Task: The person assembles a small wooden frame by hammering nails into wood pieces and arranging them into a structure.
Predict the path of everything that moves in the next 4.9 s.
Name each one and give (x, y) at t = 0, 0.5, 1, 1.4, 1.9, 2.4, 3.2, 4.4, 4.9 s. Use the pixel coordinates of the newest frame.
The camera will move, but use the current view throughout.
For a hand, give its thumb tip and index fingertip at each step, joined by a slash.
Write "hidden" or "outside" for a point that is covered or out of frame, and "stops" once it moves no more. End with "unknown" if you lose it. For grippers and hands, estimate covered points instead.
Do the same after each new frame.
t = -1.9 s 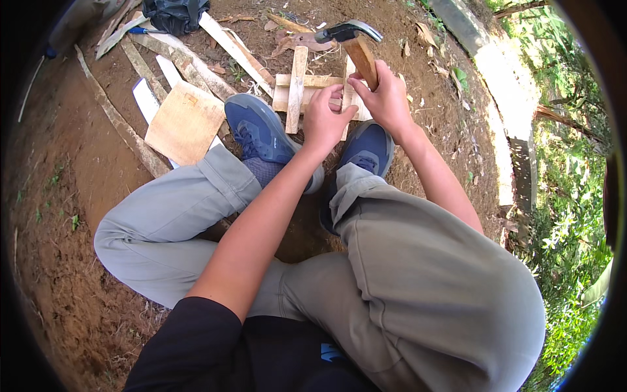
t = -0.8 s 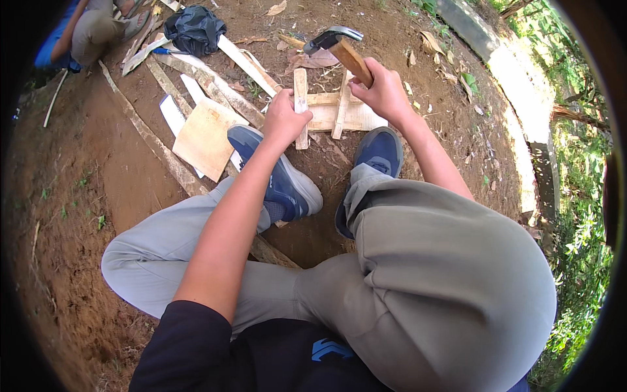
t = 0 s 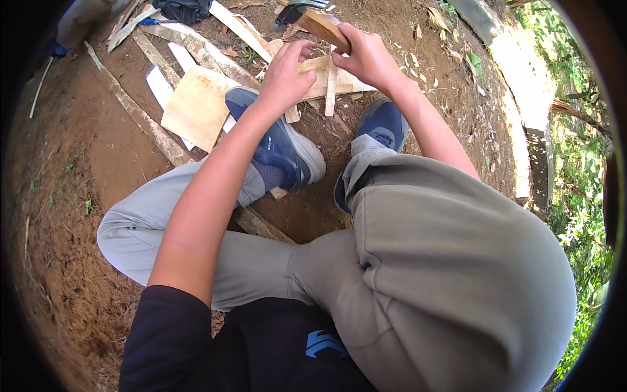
claw hammer with wooden handle: (325, 29) (319, 27) (340, 24) (368, 27) (357, 39) (383, 45) (387, 67) (372, 72) (387, 68)
short wooden strip with nail: (331, 82) (334, 75) (333, 69) (333, 69) (335, 63) (333, 68) (338, 62) stops
left hand: (314, 70)/(309, 44) (348, 91)/(321, 68) (344, 82)/(319, 60) (342, 81)/(320, 57) (344, 81)/(323, 55) (341, 79)/(324, 57) (352, 82)/(328, 58) (353, 78)/(340, 69) (354, 76)/(340, 67)
right hand: (335, 53)/(340, 39) (327, 50)/(333, 36) (337, 53)/(348, 39) (354, 51)/(369, 45) (352, 54)/(365, 53) (377, 56)/(385, 53) (396, 93)/(399, 74) (381, 93)/(383, 65) (386, 94)/(391, 67)

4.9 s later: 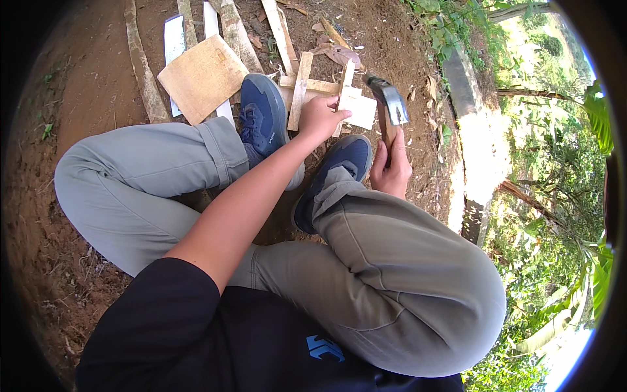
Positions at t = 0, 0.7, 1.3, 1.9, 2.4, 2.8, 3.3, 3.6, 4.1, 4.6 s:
claw hammer with wooden handle: (388, 120) (368, 111) (395, 95) (353, 67) (364, 62) (395, 71) (389, 59) (334, 46) (329, 43) (314, 35)
short wooden strip with nail: (343, 98) (341, 94) (344, 93) (344, 98) (347, 96) (348, 94) (271, 19) (275, 48) (275, 47) (268, 48)
left hand: (350, 113)/(340, 100) (350, 113)/(339, 100) (344, 111)/(332, 94) (346, 115)/(336, 98) (350, 114)/(338, 96) (347, 110)/(341, 95) (264, 33)/(265, 20) (262, 56)/(265, 44) (273, 55)/(270, 44) (274, 53)/(270, 42)
right hand: (378, 139)/(391, 120) (371, 138)/(385, 119) (358, 117)/(379, 115) (350, 86)/(360, 82) (355, 79)/(367, 76) (371, 85)/(385, 85) (385, 74)/(382, 74) (340, 66)/(342, 58) (342, 70)/(345, 59) (331, 64)/(334, 53)

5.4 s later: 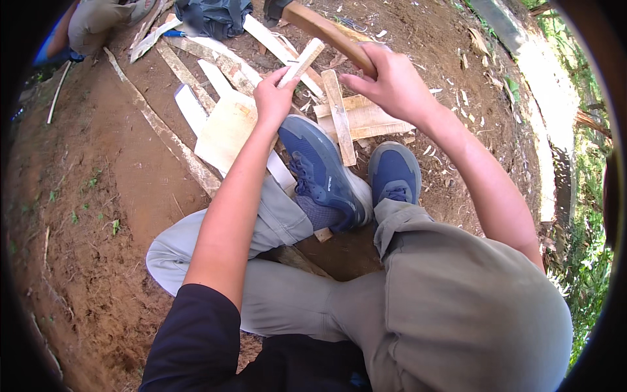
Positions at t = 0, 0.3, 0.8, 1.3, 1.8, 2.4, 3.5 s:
claw hammer with wooden handle: (325, 33) (318, 20) (318, 45) (307, 10) hidden (560, 86) (509, 129)
short wooden strip with nail: (297, 67) (302, 66) (313, 103) (307, 96) (43, 172) (163, 125) (287, 84)
left hand: (300, 79)/(291, 69) (300, 80)/(293, 67) (322, 105)/(320, 85) (319, 101)/(318, 73) (52, 190)/(40, 169) (159, 142)/(151, 124) (274, 96)/(276, 78)
right hand: (346, 78)/(360, 64) (322, 82)/(338, 48) (339, 91)/(348, 71) (341, 73)/(353, 51) unknown

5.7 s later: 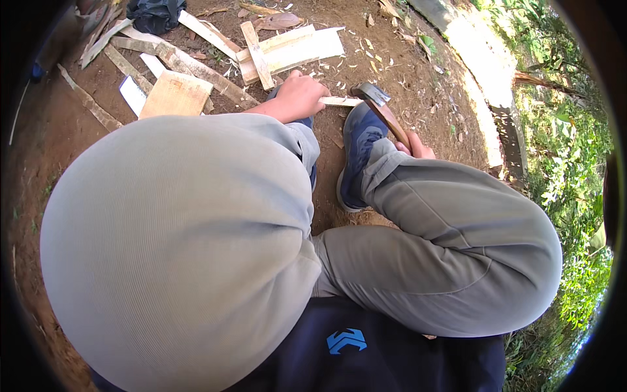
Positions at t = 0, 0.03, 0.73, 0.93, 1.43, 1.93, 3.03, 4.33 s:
claw hammer with wooden handle: (386, 116) (386, 116) (383, 114) (387, 113) (386, 120) (381, 114) (383, 124) (399, 126)

